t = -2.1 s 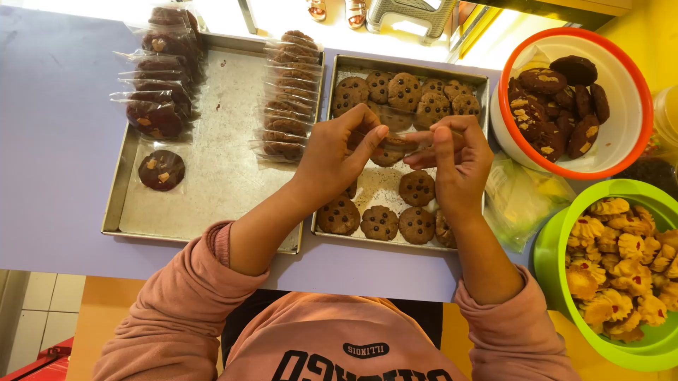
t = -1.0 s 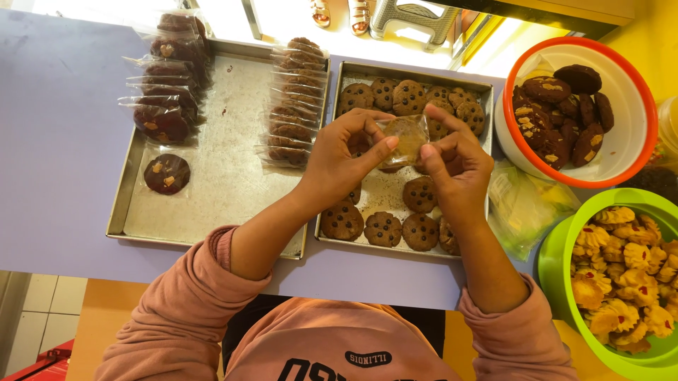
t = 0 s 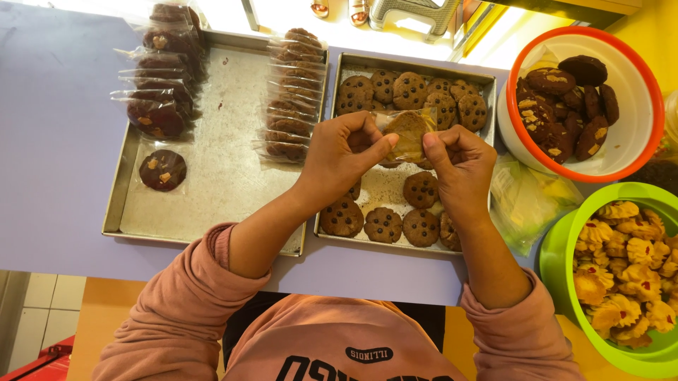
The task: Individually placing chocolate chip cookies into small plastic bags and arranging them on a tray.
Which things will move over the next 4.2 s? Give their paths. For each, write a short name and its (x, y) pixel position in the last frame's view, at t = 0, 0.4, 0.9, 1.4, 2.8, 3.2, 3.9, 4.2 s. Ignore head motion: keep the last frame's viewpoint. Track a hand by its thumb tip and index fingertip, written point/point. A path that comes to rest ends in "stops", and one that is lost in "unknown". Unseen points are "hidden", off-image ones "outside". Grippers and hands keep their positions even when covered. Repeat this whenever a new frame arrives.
bagged chocolate chip cookie: (408, 135) (408, 137) (410, 135) (417, 127) (395, 138) (402, 160) (391, 145) (391, 145)
left hand: (393, 137)/(381, 147) (393, 137)/(375, 150) (391, 128)/(375, 109) (393, 144)/(387, 97) (394, 145)/(388, 98) (388, 150)/(411, 161) (403, 155)/(404, 135) (401, 152)/(404, 134)
right hand: (426, 132)/(433, 155) (425, 134)/(434, 158) (428, 130)/(438, 154) (438, 128)/(446, 153) (442, 123)/(433, 144) (423, 138)/(424, 120) (409, 143)/(416, 138) (407, 139)/(413, 139)

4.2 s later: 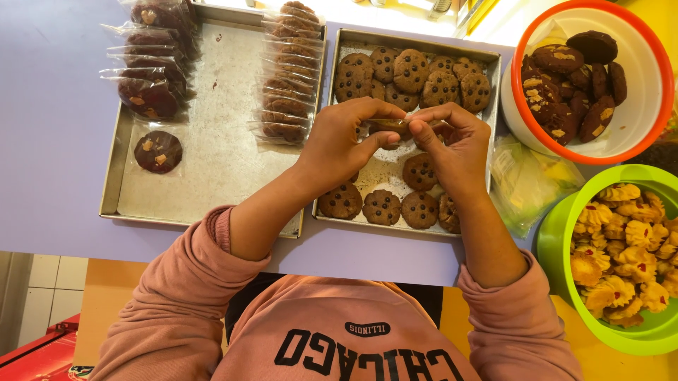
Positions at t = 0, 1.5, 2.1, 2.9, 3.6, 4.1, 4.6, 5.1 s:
bagged chocolate chip cookie: (390, 126) (279, 144) stops
small clear plastic bag: hidden hidden hidden (522, 176) (547, 166) (667, 169) (447, 177) (390, 126)
left hand: (400, 133)/(403, 114) (283, 139)/(266, 121) (437, 225)/(460, 189) (485, 170)/(506, 151) (498, 202)/(491, 191) (491, 211)/(484, 198) (437, 117)/(466, 114) (387, 98)/(391, 82)
right hand: (407, 120)/(413, 119) (457, 112)/(467, 97) (512, 169)/(510, 173) (510, 180)/(510, 188) (568, 186)/(564, 192) outside/(648, 212) (509, 233)/(480, 182) (409, 126)/(410, 129)

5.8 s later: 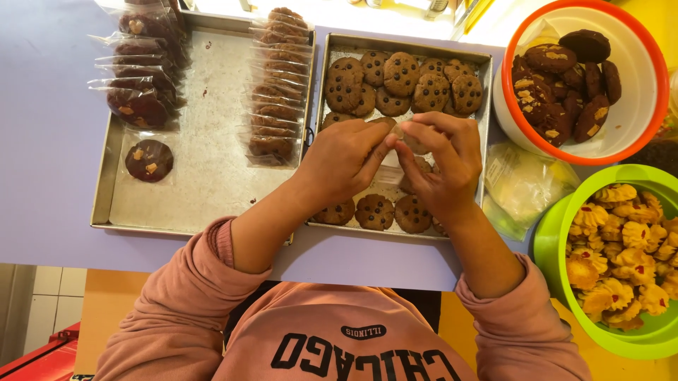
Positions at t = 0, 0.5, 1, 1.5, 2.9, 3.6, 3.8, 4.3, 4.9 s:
small clear plastic bag: (394, 150) (396, 147) (398, 141) (374, 115) (376, 118) (381, 119) (383, 123) (381, 125) (378, 133)
chocolate chip cookie: hidden hidden hidden (452, 172) (436, 127) (435, 128) (423, 128) (414, 130) (400, 131)
left hand: (392, 136)/(385, 147) (382, 140)/(387, 142) (378, 134)/(392, 132) (373, 117)/(374, 103) (375, 127)/(381, 100) (377, 130)/(383, 100) (385, 137)/(393, 104) (391, 140)/(398, 103) (397, 139)/(402, 94)
right hand: (396, 135)/(403, 122) (409, 131)/(405, 138) (422, 120)/(419, 121) (437, 173)/(467, 153) (455, 112)/(454, 109) (428, 132)/(434, 117) (422, 132)/(425, 122) (413, 129)/(425, 119) (400, 140)/(425, 116)

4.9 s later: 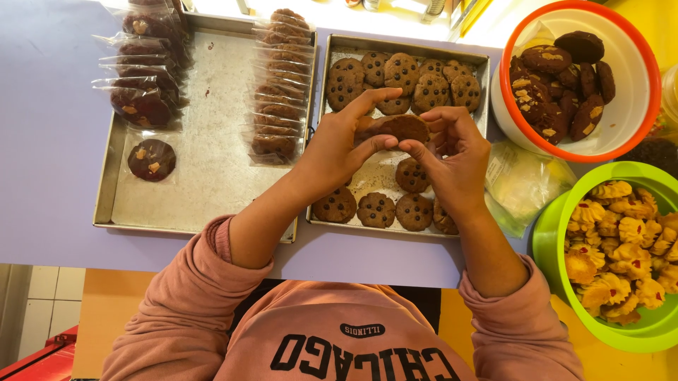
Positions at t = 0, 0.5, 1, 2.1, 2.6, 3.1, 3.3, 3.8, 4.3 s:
small clear plastic bag: (379, 131) (381, 140) (375, 147) (381, 145) (380, 146) (382, 149) (383, 149) (384, 148) (394, 135)
chocolate chip cookie: (400, 129) (386, 142) (372, 157) (374, 154) (379, 155) (380, 159) (383, 158) (383, 156) (394, 144)
left hand: (399, 137)/(403, 92) (389, 127)/(400, 97) (377, 112)/(404, 120) (376, 106)/(409, 80) (396, 127)/(395, 98) (393, 136)/(395, 125) (377, 138)/(388, 133) (358, 132)/(384, 129) (383, 118)/(389, 99)
right hand: (401, 138)/(425, 115) (402, 131)/(401, 119) (390, 144)/(389, 138) (396, 146)/(407, 120) (397, 142)/(403, 135) (391, 145)/(399, 136) (391, 144)/(399, 136) (391, 144)/(407, 143) (412, 129)/(434, 130)

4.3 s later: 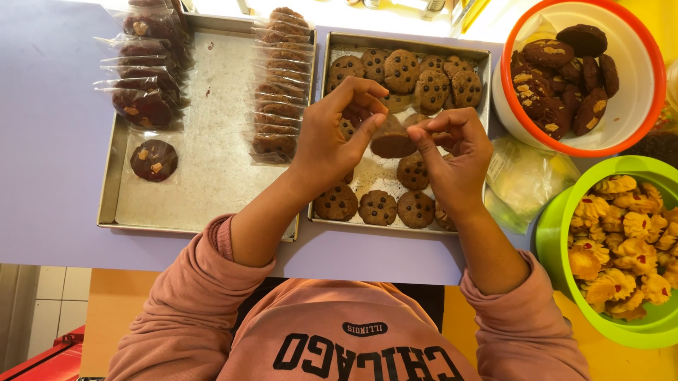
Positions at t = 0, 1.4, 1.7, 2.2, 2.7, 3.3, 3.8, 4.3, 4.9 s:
small clear plastic bag: (393, 132) (409, 118) (400, 120) (409, 125) (413, 122) (404, 119) (406, 121) (410, 126) (411, 128)
chocolate chip cookie: (393, 141) (417, 120) (400, 125) (409, 126) (413, 122) (404, 120) (406, 121) (409, 126) (408, 128)
left hand: (382, 115)/(388, 96) (403, 132)/(380, 75) (394, 116)/(392, 120) (394, 118)/(391, 124) (395, 129)/(384, 135) (392, 129)/(378, 145) (386, 119)/(375, 136) (386, 121)/(373, 143) (383, 125)/(399, 128)
right hand: (412, 126)/(433, 127) (411, 135)/(421, 126) (410, 126)/(417, 116) (429, 126)/(421, 122) (434, 127)/(427, 130) (435, 121)/(432, 145) (437, 126)/(436, 151) stops

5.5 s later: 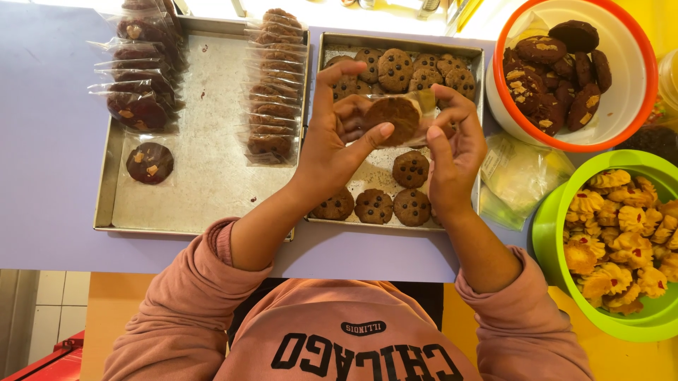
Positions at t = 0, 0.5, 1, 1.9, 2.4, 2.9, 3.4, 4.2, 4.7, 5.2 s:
small clear plastic bag: (400, 119) (411, 147) (407, 130) (257, 161) (264, 160) (266, 156) (272, 158) (272, 162) (272, 159) (270, 155)
chocolate chip cookie: (393, 120) (406, 145) (405, 129) (255, 159) (264, 159) (266, 156) (272, 158) (272, 162) (272, 159) (270, 155)
left hand: (392, 129)/(363, 73) (397, 140)/(411, 151) (404, 140)/(402, 108) (253, 167)/(245, 155) (282, 176)/(223, 113) (291, 183)/(223, 95) (307, 178)/(252, 98) (272, 191)/(241, 72) (278, 185)/(238, 69) (289, 172)/(229, 66)
right hand: (433, 126)/(434, 130) (428, 123)/(422, 101) (417, 128)/(444, 105) (430, 124)/(458, 97) (423, 125)/(449, 100) (421, 125)/(446, 99) (418, 125)/(441, 98) (418, 125)/(439, 103) stops

